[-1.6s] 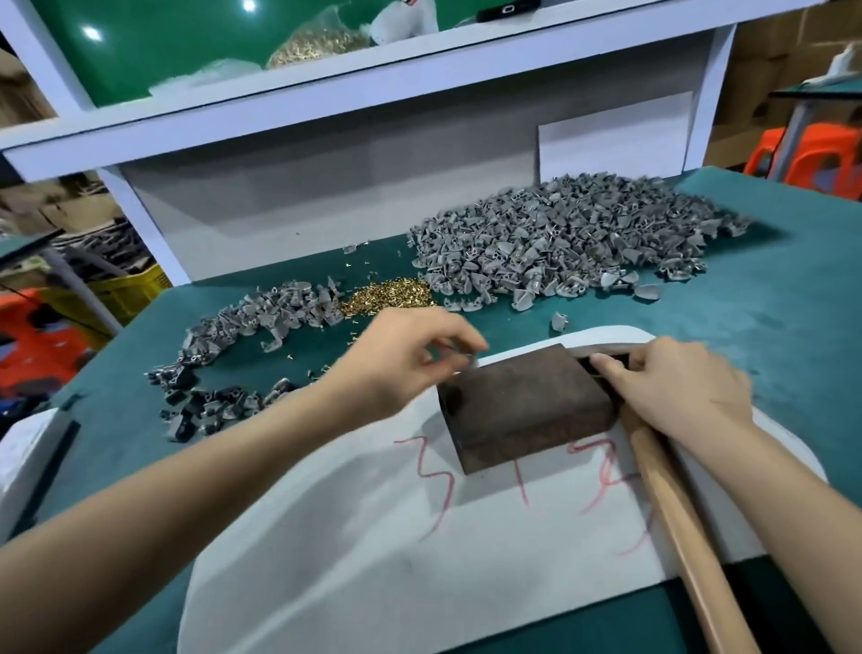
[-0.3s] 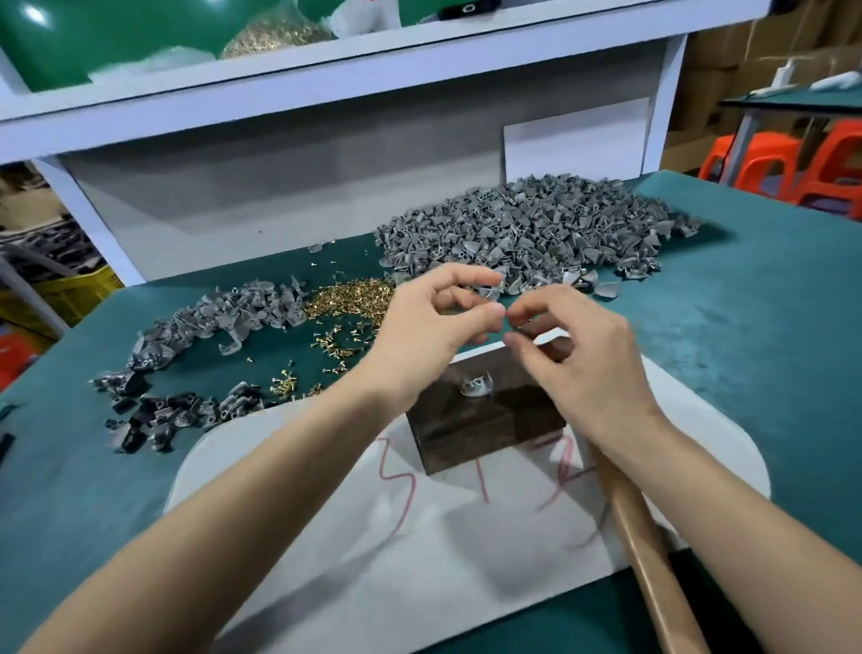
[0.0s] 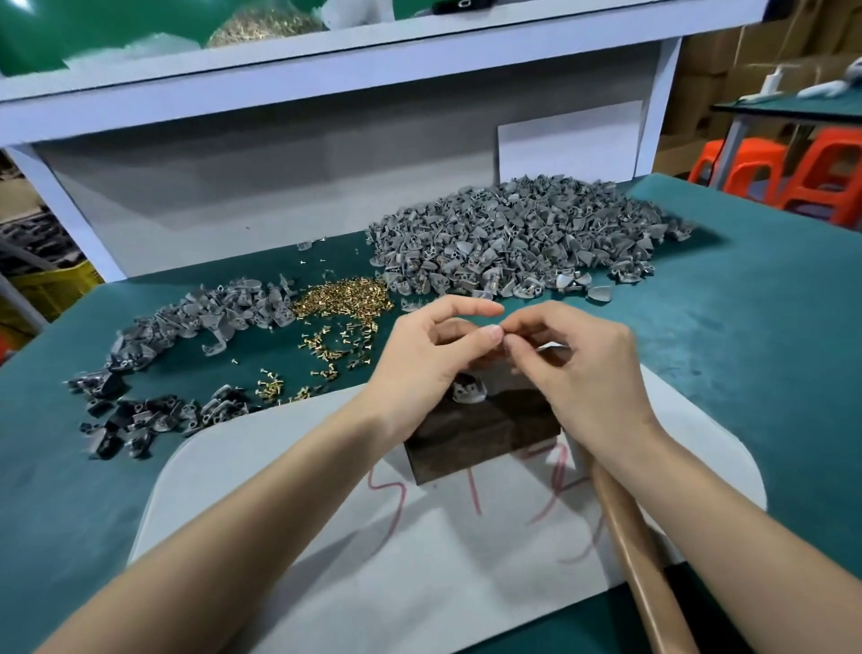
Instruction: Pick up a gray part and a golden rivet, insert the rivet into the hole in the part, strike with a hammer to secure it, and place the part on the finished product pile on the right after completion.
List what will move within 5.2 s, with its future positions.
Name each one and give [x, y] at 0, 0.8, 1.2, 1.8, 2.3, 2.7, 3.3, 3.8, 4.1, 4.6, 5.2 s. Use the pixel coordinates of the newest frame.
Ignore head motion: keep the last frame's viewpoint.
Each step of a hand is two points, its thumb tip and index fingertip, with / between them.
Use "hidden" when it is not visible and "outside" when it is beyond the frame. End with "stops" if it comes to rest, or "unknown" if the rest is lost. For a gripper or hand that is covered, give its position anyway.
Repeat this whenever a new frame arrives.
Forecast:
small gray plastic part: [467, 391] [465, 385] [478, 370] stops
left hand: [500, 333]/[506, 314] [477, 400]/[470, 384] [469, 374]/[482, 362] [476, 375]/[488, 358] [477, 377]/[483, 362] [477, 376]/[484, 361] [474, 379]/[484, 364] [475, 382]/[483, 365] [476, 383]/[482, 367] [478, 382]/[482, 367] [477, 374]/[479, 360]
right hand: [504, 338]/[500, 330] [477, 391]/[475, 385] [482, 373]/[486, 375] [486, 367]/[489, 372] [486, 375]/[488, 376] [484, 374]/[488, 374] [485, 376]/[490, 379] [486, 379]/[491, 384] [486, 378]/[489, 378] [486, 377]/[490, 382] [549, 370]/[588, 389]

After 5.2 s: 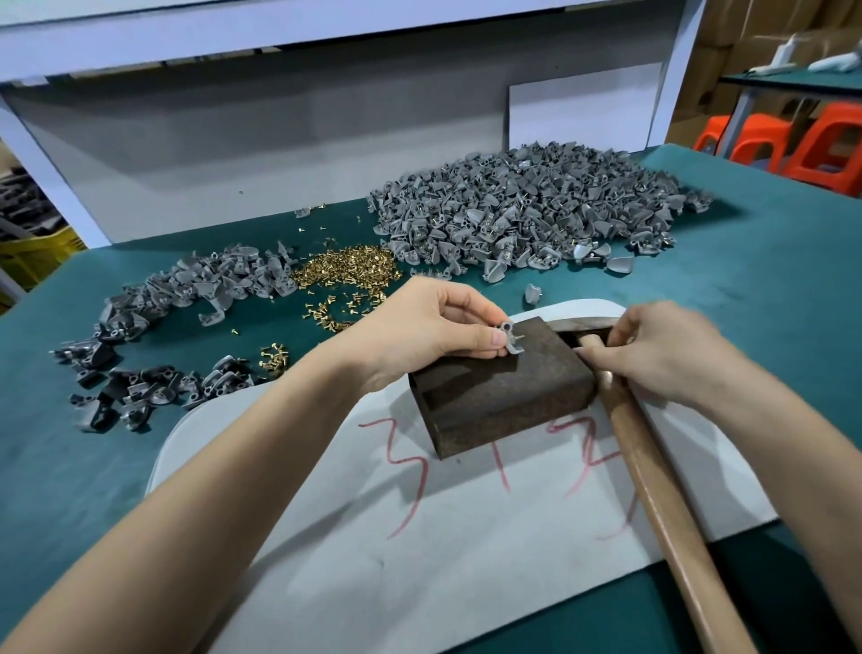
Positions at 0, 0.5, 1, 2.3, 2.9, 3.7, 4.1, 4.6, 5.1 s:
hammer with wooden handle: [651, 469] [739, 455] [699, 492] [699, 537] [699, 537] [699, 537] [675, 481] [754, 463] [770, 501]
small gray plastic part: [510, 338] [533, 348] [533, 349] [532, 337] [534, 339] [536, 338] [533, 338] [520, 344] [520, 339]
golden rivet: [521, 345] [528, 344] [533, 342] [538, 341] hidden hidden [540, 341] [530, 341] hidden
left hand: [502, 345]/[506, 329] [519, 347]/[515, 346] [522, 343]/[536, 340] [532, 350]/[543, 320] [534, 351]/[555, 313] [534, 351]/[549, 315] [530, 355]/[547, 318] [515, 353]/[537, 314] [508, 345]/[504, 338]
right hand: [574, 343]/[614, 362] [609, 321]/[626, 325] [609, 331]/[633, 343] [545, 348]/[541, 346] [551, 345]/[547, 345] [549, 347]/[550, 348] [611, 321]/[618, 324] [636, 349]/[634, 352] [544, 286]/[564, 339]

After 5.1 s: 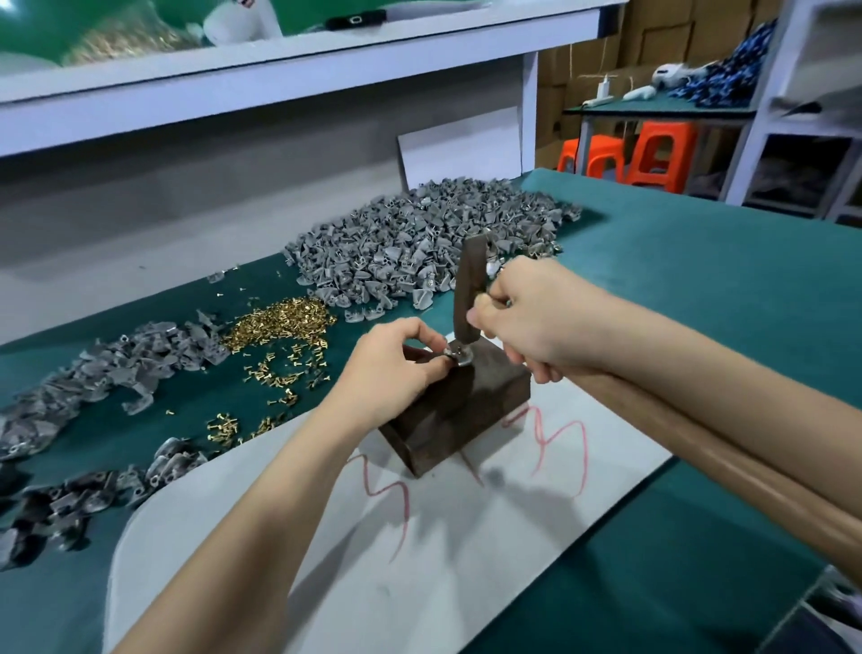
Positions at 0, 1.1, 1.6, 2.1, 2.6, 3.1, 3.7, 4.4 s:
hammer with wooden handle: [660, 418] [654, 408] [658, 400] [655, 370] [611, 415] [608, 411] [614, 424] [632, 390]
left hand: [450, 361]/[446, 355] [449, 359]/[443, 358] [447, 357]/[439, 357] [446, 360]/[440, 359] [447, 351]/[450, 366] [450, 354]/[450, 358] [446, 338]/[446, 341] [457, 346]/[456, 350]
right hand: [470, 303]/[497, 343] [464, 264]/[492, 306] [467, 286]/[492, 324] [458, 289]/[479, 316] [504, 296]/[497, 317] [493, 302]/[481, 330] [507, 316]/[523, 353] [512, 298]/[506, 327]

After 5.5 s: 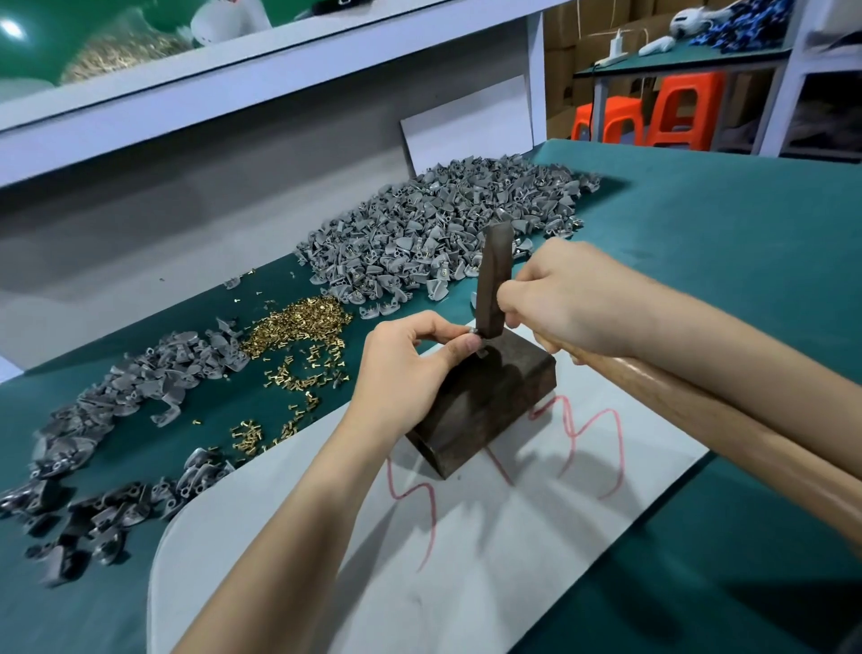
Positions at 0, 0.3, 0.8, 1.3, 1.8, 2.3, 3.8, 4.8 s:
hammer with wooden handle: [667, 395] [666, 397] [673, 385] [632, 447] stops
small gray plastic part: [477, 344] [480, 344] [479, 346] [437, 339] [446, 351] [445, 361] [453, 362] [456, 356]
golden rivet: hidden hidden hidden [482, 345] hidden hidden [459, 368] [460, 359]
left hand: [480, 337]/[481, 340] [480, 336]/[481, 338] [477, 340]/[477, 342] [430, 331]/[436, 330] [436, 349]/[439, 330] [444, 356]/[451, 345] [450, 367]/[441, 351] [467, 372]/[462, 342]
right hand: [509, 296]/[515, 329] [510, 292]/[517, 328] [546, 264]/[558, 291] [496, 289]/[510, 282] [448, 324]/[451, 322] [442, 350]/[451, 331] [455, 365]/[462, 368] [456, 356]/[463, 359]

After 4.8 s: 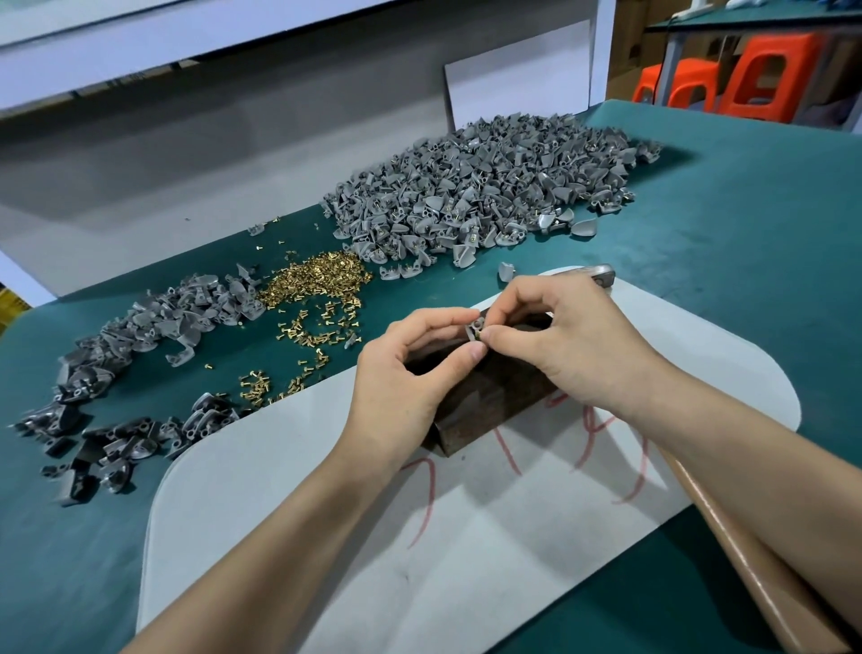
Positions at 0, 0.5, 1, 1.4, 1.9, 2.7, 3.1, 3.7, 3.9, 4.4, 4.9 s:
hammer with wooden handle: [680, 468] [680, 468] [680, 468] [680, 468] [680, 468] [680, 468] [680, 468] [680, 468] [680, 468] [764, 415] hidden
small gray plastic part: [475, 329] [479, 332] [481, 333] [483, 332] [483, 333] [481, 333] [481, 330] [481, 330] [475, 339] [477, 350] [479, 349]
left hand: [485, 348]/[484, 315] [491, 348]/[488, 315] [492, 349]/[489, 317] [491, 350]/[492, 317] [492, 353]/[490, 319] [491, 355]/[486, 327] [489, 350]/[487, 318] [488, 350]/[485, 313] [480, 349]/[477, 321] [469, 347]/[465, 351] [469, 353]/[464, 352]
right hand: [476, 330]/[483, 334] [485, 338]/[493, 343] [489, 339]/[494, 340] [487, 341]/[492, 342] [488, 340]/[493, 341] [488, 340]/[491, 343] [493, 326]/[491, 341] [486, 336]/[490, 343] [539, 282]/[547, 290] [591, 301]/[606, 303] [509, 275]/[543, 336]

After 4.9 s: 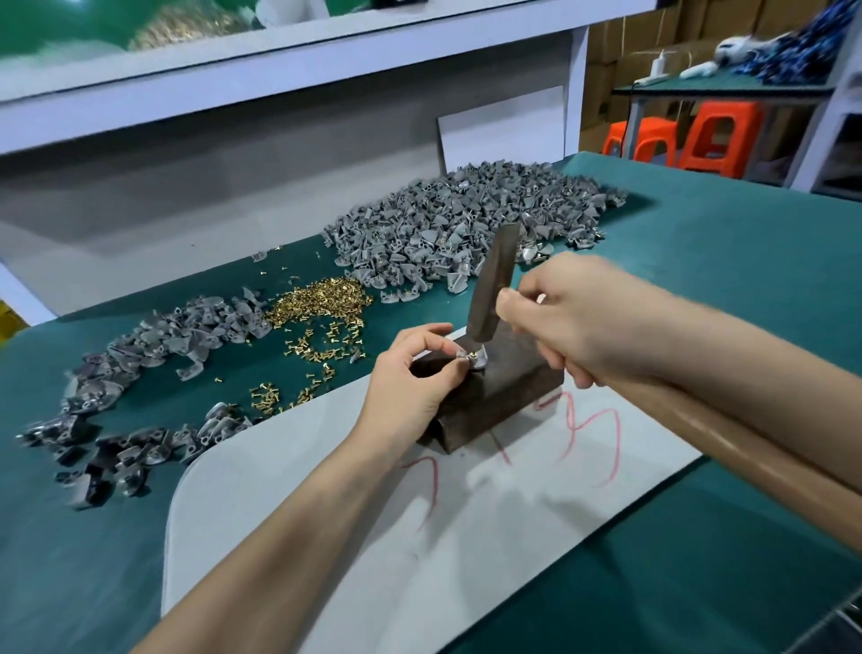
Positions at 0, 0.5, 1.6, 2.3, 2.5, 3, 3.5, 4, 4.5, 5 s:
hammer with wooden handle: [680, 411] [635, 415] [618, 351] [603, 377] [598, 384] [599, 401] [596, 347] [598, 373] [607, 385] [608, 381]
small gray plastic part: [475, 359] [478, 356] [475, 357] [464, 348] [454, 347] [462, 354] [472, 352] [469, 354] [456, 352] [466, 350]
golden rivet: [471, 356] [473, 355] [470, 352] hidden hidden hidden hidden hidden [452, 350] hidden
left hand: [466, 363]/[463, 361] [470, 361]/[462, 362] [465, 360]/[466, 368] [458, 352]/[454, 361] [446, 349]/[438, 355] [457, 347]/[454, 350] [459, 364]/[453, 363] [458, 362]/[453, 364] [440, 356]/[445, 351] [465, 350]/[460, 351]
right hand: [502, 293]/[531, 343] [481, 294]/[516, 332] [516, 249]/[528, 293] [514, 306]/[524, 347] [504, 315]/[515, 355] [502, 324]/[515, 361] [472, 306]/[509, 322] [465, 306]/[496, 325] [484, 316]/[522, 342] [487, 305]/[525, 331]

